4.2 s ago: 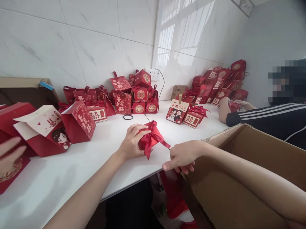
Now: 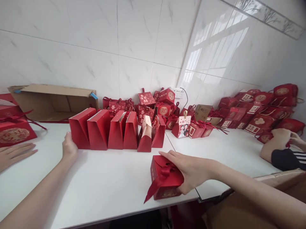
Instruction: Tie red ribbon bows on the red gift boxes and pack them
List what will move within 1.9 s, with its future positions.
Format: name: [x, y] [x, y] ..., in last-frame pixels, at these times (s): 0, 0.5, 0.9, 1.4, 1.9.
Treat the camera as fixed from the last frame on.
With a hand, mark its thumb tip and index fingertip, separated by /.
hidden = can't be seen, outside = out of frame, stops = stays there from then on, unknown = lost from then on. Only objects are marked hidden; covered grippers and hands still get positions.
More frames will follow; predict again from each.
red gift box with ribbon bow: [166, 177] [165, 119] [166, 117] [180, 112] [168, 114]
right hand: [183, 192]/[161, 150] [173, 116]/[169, 118] [174, 113]/[167, 116] [188, 114]/[179, 111] [174, 115]/[167, 115]

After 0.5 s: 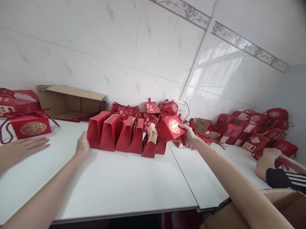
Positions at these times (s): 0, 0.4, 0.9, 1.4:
red gift box with ribbon bow: [171, 128] [171, 126] [184, 123] [172, 123]
left hand: [86, 131]/[93, 133] [90, 130]/[97, 133] [92, 130]/[100, 132] [93, 130]/[100, 131]
right hand: [178, 125]/[174, 127] [179, 123]/[172, 125] [190, 125]/[183, 122] [178, 124]/[171, 124]

